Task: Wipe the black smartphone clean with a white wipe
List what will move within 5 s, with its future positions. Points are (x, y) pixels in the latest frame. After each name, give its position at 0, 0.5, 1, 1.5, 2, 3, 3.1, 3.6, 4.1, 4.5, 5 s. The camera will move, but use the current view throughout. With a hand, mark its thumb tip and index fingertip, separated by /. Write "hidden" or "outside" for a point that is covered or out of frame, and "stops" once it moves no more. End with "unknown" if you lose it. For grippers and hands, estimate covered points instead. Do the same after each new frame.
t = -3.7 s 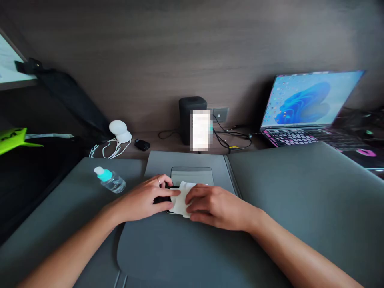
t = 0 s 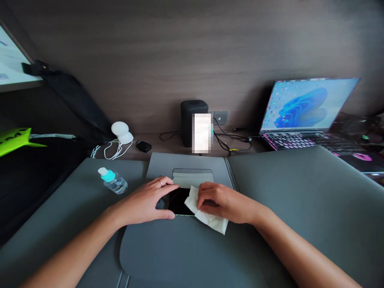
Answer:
white wipe: (204, 210) (197, 209) (206, 213) (198, 204) (191, 203) (225, 182) (225, 190) (228, 194) (242, 209) stops
clear screen protector: (193, 178) (193, 178) (193, 178) (193, 178) (193, 178) (193, 178) (193, 178) (193, 178) (193, 178) (195, 178) (195, 187)
left hand: (171, 213)/(181, 187) (172, 214)/(181, 187) (172, 213)/(181, 188) (172, 213)/(181, 186) (173, 212)/(182, 184) (171, 185)/(173, 168) (171, 185)/(173, 168) (174, 185)/(176, 168) (171, 174)/(174, 165) (166, 169)/(173, 164) (166, 172)/(175, 170)
right hand: (199, 207)/(198, 212) (200, 206)/(196, 211) (201, 212)/(200, 216) (197, 201)/(198, 207) (190, 206)/(187, 207) (219, 171)/(216, 167) (216, 175)/(216, 178) (216, 180)/(213, 169) (208, 181)/(212, 171) (208, 175)/(213, 174) (214, 187)/(216, 188)

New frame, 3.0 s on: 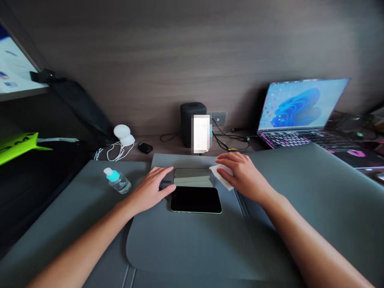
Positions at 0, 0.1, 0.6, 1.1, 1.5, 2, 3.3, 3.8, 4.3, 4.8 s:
white wipe: (222, 177) (222, 184) (226, 188) (238, 200) (238, 200) (238, 200) (236, 188) (236, 177) stops
clear screen protector: (194, 178) (194, 178) (194, 178) (194, 178) (195, 177) (196, 184) (192, 189) (193, 195) stops
left hand: (173, 184)/(174, 168) (173, 184)/(174, 168) (176, 184)/(177, 168) (173, 173)/(175, 165) (168, 168)/(174, 164) (168, 171)/(177, 170) (180, 207)/(185, 179) (185, 211)/(190, 182) (177, 210)/(184, 185) (173, 210)/(181, 186)
right hand: (218, 170)/(215, 166) (215, 174)/(215, 177) (215, 178)/(212, 169) (208, 180)/(211, 171) (208, 174)/(213, 173) (213, 184)/(216, 185) (230, 178)/(227, 176) (204, 216)/(195, 190) stops

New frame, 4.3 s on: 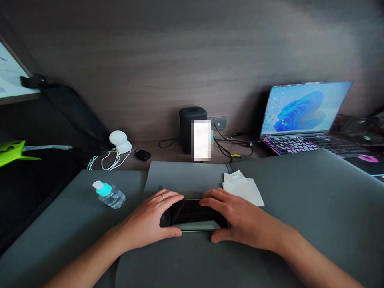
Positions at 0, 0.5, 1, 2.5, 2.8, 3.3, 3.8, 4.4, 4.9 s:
white wipe: (243, 189) (243, 189) (243, 189) (243, 189) (243, 189) (239, 197) (209, 224) (202, 224) (196, 219)
right hand: (212, 240)/(199, 206) (210, 241)/(196, 207) (208, 242)/(195, 208) (208, 241)/(195, 208) (222, 191)/(218, 179) (232, 188)/(231, 192) (205, 214)/(204, 221) (198, 212)/(196, 218) (194, 216)/(188, 213)

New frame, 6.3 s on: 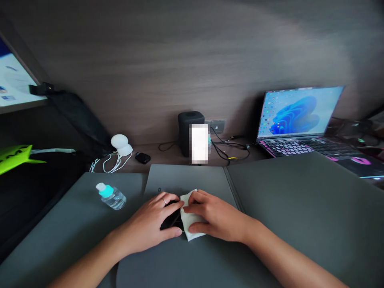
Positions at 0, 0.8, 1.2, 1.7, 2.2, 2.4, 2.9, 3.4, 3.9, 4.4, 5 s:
white wipe: (193, 216) (193, 213) (197, 209) (201, 211) (195, 208) (190, 210) (188, 211) (185, 215) (185, 209) (190, 208) (191, 212)
left hand: (178, 227)/(187, 204) (177, 226)/(187, 201) (176, 226)/(188, 201) (176, 226)/(186, 200) (172, 228)/(178, 199) (172, 227)/(179, 202) (172, 227)/(179, 205) (172, 227)/(176, 209) (172, 226)/(173, 213) stops
right hand: (192, 231)/(185, 215) (193, 224)/(187, 217) (196, 216)/(187, 208) (201, 239)/(191, 209) (198, 221)/(192, 220) (195, 216)/(190, 217) (192, 217)/(188, 220) (189, 217)/(186, 220) (191, 215)/(189, 218) (192, 212)/(191, 216) (194, 215)/(191, 218)

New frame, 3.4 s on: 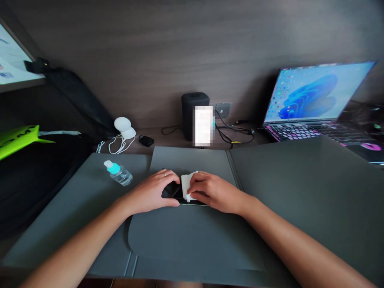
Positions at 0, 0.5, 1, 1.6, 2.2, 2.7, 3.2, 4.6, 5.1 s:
white wipe: (189, 186) (189, 182) (194, 181) (195, 184) (193, 188) (196, 183) (192, 190) (198, 189) (198, 192)
right hand: (192, 192)/(189, 195) (194, 191)/(192, 193) (195, 188)/(194, 191) (197, 191)/(194, 193) (199, 194)/(195, 196) (199, 191)/(196, 194) (197, 194)/(193, 196) (198, 201)/(197, 196) (202, 208)/(197, 197)

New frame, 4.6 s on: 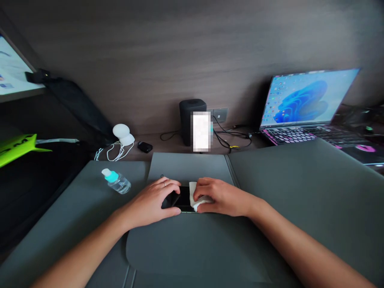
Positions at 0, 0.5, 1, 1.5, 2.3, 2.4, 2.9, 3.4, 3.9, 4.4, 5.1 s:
white wipe: (197, 196) (197, 199) (197, 199) (195, 191) (193, 191) (198, 187) (189, 192) (197, 182) (194, 183) (195, 186) (201, 182)
left hand: (177, 208)/(179, 196) (176, 212)/(179, 195) (177, 210)/(180, 195) (179, 207)/(181, 193) (174, 204)/(176, 194) (174, 204)/(175, 194) (174, 204)/(175, 195) (174, 203)/(176, 195) (173, 204)/(175, 195) (173, 203)/(175, 194) (179, 205)/(183, 185)
right hand: (197, 209)/(196, 204) (202, 216)/(196, 205) (205, 213)/(196, 207) (200, 208)/(194, 201) (196, 198)/(194, 201) (196, 197)/(195, 199) (192, 198)/(191, 200) (198, 192)/(196, 193) (197, 194)/(194, 192) (200, 193)/(197, 194) (206, 189)/(202, 188)

